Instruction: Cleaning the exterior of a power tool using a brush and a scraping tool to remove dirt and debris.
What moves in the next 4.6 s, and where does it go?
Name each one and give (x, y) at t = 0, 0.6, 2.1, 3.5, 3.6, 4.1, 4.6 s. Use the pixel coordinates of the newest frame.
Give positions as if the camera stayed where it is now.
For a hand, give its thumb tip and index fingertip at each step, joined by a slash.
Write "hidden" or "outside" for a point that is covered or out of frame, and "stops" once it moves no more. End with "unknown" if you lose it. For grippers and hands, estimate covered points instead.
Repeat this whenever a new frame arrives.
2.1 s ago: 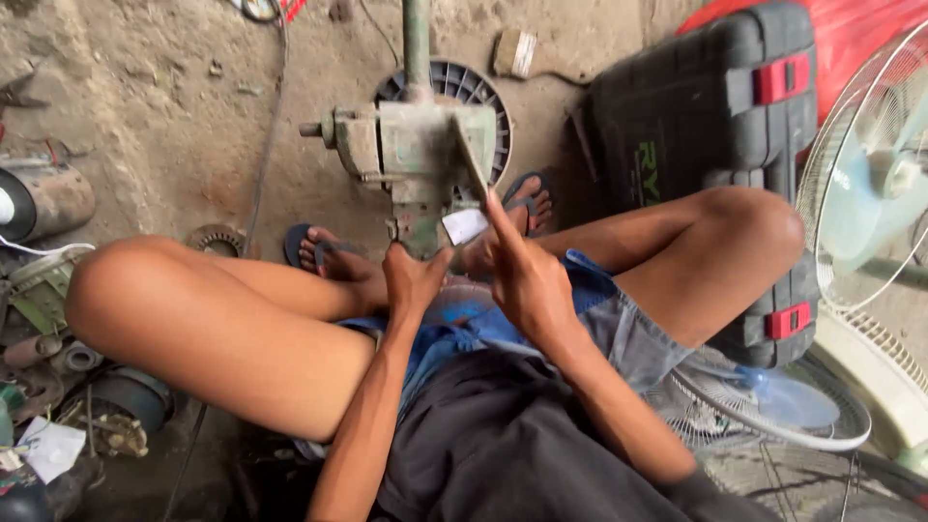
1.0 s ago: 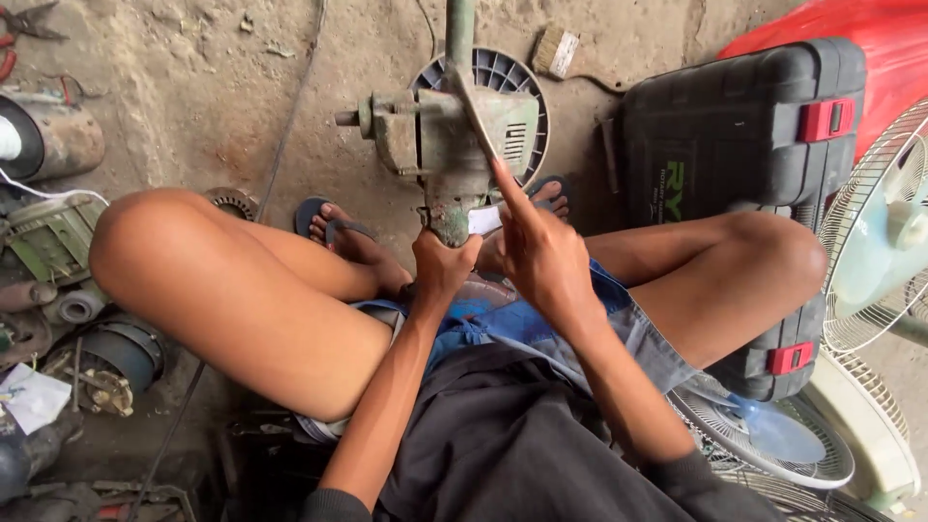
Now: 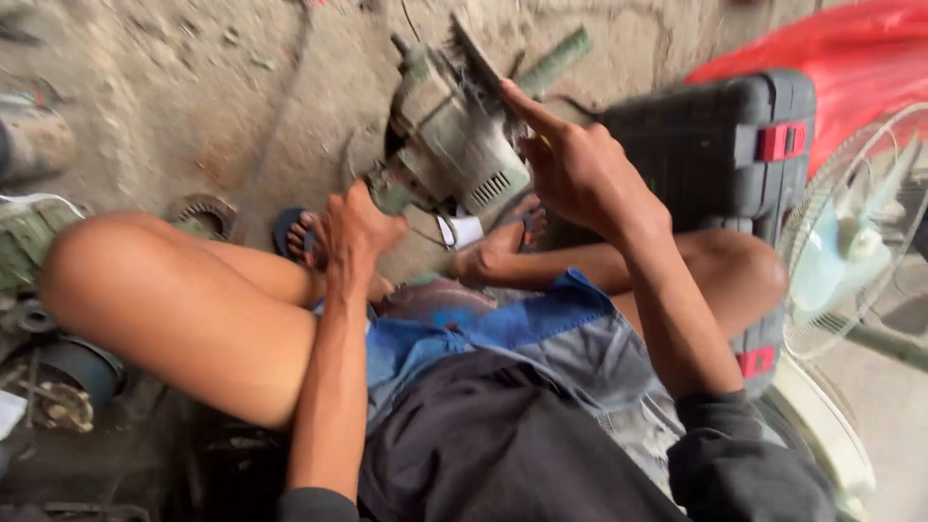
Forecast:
green metal electric drill: (447, 138) (579, 170) (550, 223) (628, 203) (600, 210) (553, 211) (478, 189)
wire brush with yellow handle: (486, 70) (554, 140) (526, 60) (509, 28) (526, 45) (435, 27) (467, 25)
left hand: (399, 212)/(373, 203) (390, 189)/(357, 177) (366, 185)/(364, 146) (376, 170)/(352, 140) (378, 175)/(352, 140) (367, 170)/(359, 142) (361, 173)/(361, 153)
right hand: (538, 151)/(512, 88) (566, 227)/(562, 158) (546, 166)/(544, 87) (513, 108)/(520, 29) (522, 128)/(528, 46) (439, 95)/(436, 20) (486, 97)/(480, 27)

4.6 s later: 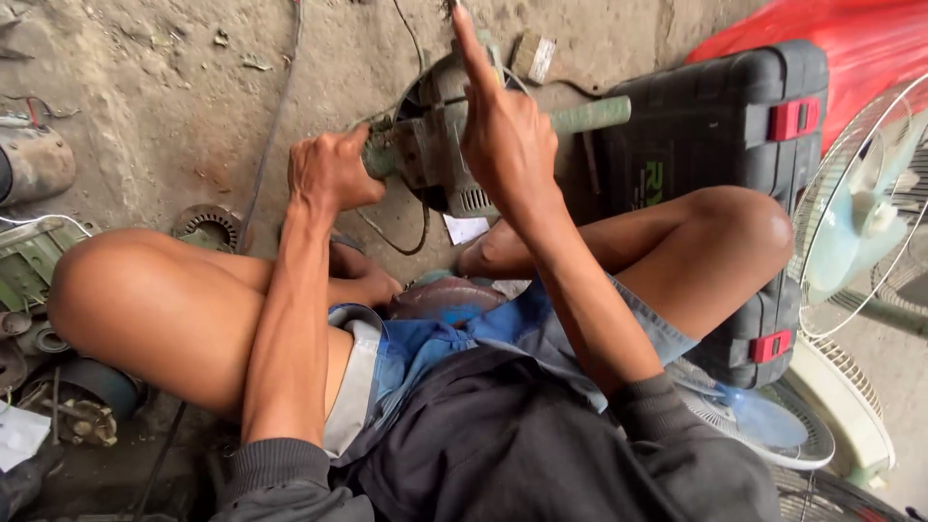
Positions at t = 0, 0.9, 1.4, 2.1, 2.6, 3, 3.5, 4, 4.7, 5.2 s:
green metal electric drill: (439, 145) (489, 248) hidden hidden (455, 223) (475, 197) (457, 183) (468, 172) (408, 451) (406, 330)
wire brush with yellow handle: (454, 15) (520, 73) (491, 107) (585, 9) (546, 90) (522, 138) (524, 171) (548, 174) (636, 221) (619, 224)
right hand: (476, 87)/(466, 16) (533, 162)/(533, 85) (519, 195)/(513, 114) (589, 113)/(619, 1) (573, 169)/(585, 105) (540, 221)/(520, 176) (545, 244)/(548, 194) (556, 250)/(560, 199) (606, 315)/(630, 264) (599, 311)/(619, 264)

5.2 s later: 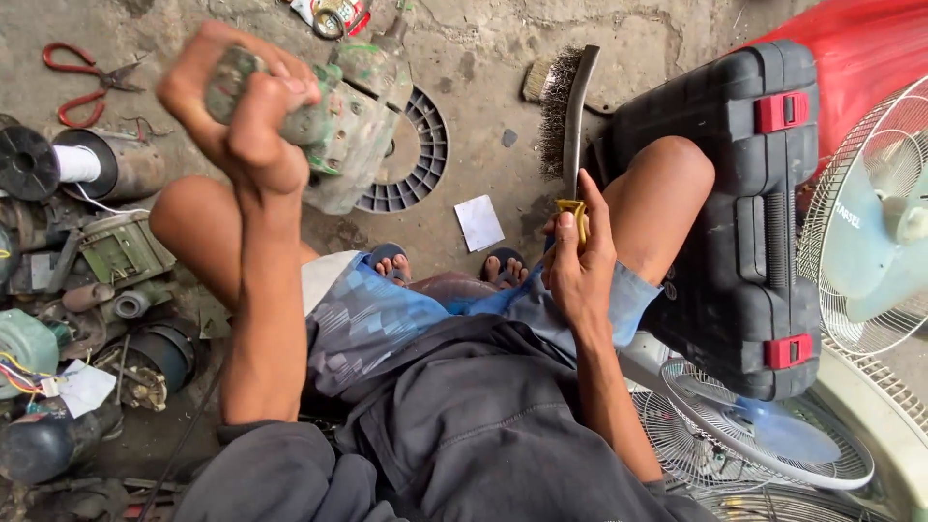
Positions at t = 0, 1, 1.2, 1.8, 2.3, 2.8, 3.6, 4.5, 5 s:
green metal electric drill: (345, 123) (380, 120) (383, 119) (398, 103) (420, 104) (425, 107) (429, 106) (410, 120) (405, 117)
wire brush with yellow handle: (573, 138) (438, 108) (442, 148) (477, 108) (488, 125) (493, 175) (495, 127) (488, 133) (481, 165)
left hand: (271, 88)/(277, 83) (406, 103)/(383, 97) (407, 101)/(391, 99) (396, 98)/(377, 86) (405, 95)/(389, 84) (413, 100)/(396, 99) (424, 100)/(402, 99) (419, 111)/(403, 106) (411, 112)/(394, 107)
right hand: (565, 221)/(580, 178) (460, 194)/(458, 138) (460, 226)/(457, 169) (482, 169)/(489, 128) (490, 189)/(498, 150) (491, 222)/(501, 184) (492, 187)/(501, 148) (482, 188)/(493, 149) (481, 219)/(493, 176)

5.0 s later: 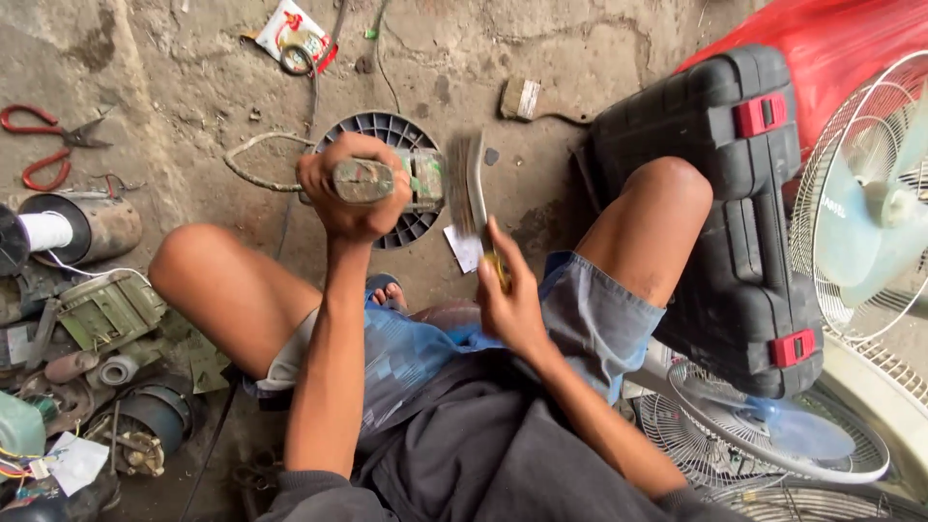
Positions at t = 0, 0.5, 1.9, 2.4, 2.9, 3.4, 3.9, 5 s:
green metal electric drill: (399, 180) (403, 177) (393, 179) (395, 182) (394, 182) (403, 184) (406, 166) (423, 170)
wire brush with yellow handle: (477, 206) (477, 230) (477, 216) (470, 225) (476, 224) (478, 213) (526, 136) (499, 169)
left hand: (404, 174)/(387, 171) (406, 177)/(389, 176) (407, 177)/(397, 166) (401, 180)/(393, 172) (410, 181)/(395, 178) (399, 182)/(391, 167) (358, 143)/(343, 133) (388, 148)/(373, 137)
right hand: (482, 261)/(490, 216) (477, 279)/(485, 240) (473, 272)/(481, 228) (477, 281)/(483, 232) (473, 272)/(477, 225) (478, 265)/(488, 222) (537, 179)/(559, 148) (471, 174)/(473, 163)

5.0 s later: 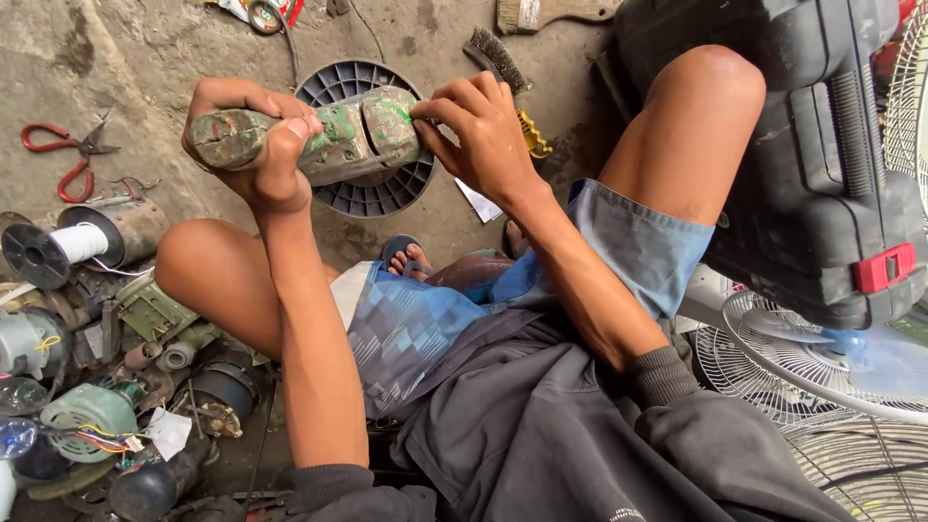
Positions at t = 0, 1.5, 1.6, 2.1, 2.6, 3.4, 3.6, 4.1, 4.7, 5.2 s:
green metal electric drill: (336, 138) (335, 138) (336, 141) (340, 143) (333, 154) (259, 174) (266, 175) (288, 171) (283, 164) (312, 136)
left hand: (283, 121)/(263, 112) (272, 111)/(255, 106) (275, 109)/(258, 103) (282, 114)/(265, 105) (273, 126)/(258, 115) (347, 116)/(304, 105) (345, 107)/(300, 95) (367, 106)/(326, 90) (371, 108)/(326, 92) (329, 116)/(297, 113)
right hand: (422, 123)/(418, 111) (417, 123)/(416, 113) (417, 125)/(417, 114) (422, 122)/(422, 117) (420, 141)/(418, 131) (417, 100)/(434, 107) (424, 87)/(432, 93) (426, 84)/(443, 93) (434, 93)/(445, 96) (420, 104)/(425, 101)

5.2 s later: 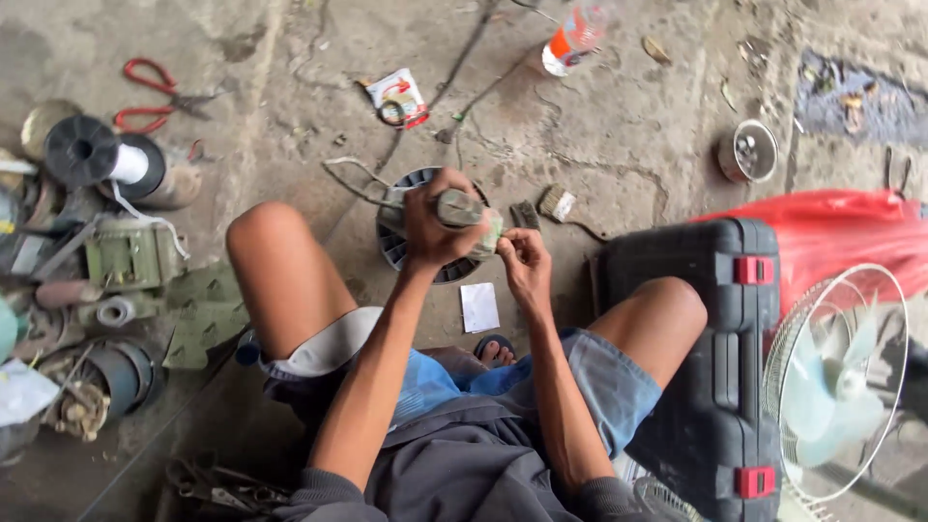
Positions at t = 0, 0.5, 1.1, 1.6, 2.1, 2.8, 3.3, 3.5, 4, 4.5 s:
green metal electric drill: (471, 220) (459, 209) (409, 189) (425, 189) (420, 186) (434, 178) (440, 176) (436, 189) (431, 183) (432, 173)
wire brush with yellow handle: (526, 220) (526, 220) (526, 220) (526, 220) (522, 260) (577, 223) (486, 246) (492, 237) (490, 218) (488, 236)
left hand: (490, 217)/(476, 204) (454, 171)/(447, 161) (363, 107)/(368, 104) (386, 115)/(394, 119) (370, 113)/(372, 101) (407, 111)/(401, 108) (414, 109)/(408, 106) (407, 130)/(405, 128) (399, 128)/(398, 118) (393, 119)/(390, 115)
right hand: (497, 239)/(500, 239) (469, 260)/(482, 258) (466, 276)/(481, 244) (487, 257)/(494, 236) (513, 300)/(530, 300) (537, 285)/(533, 248) (487, 292)/(472, 322) (495, 277)/(479, 307) (490, 268)/(462, 295) (492, 288)/(476, 318)

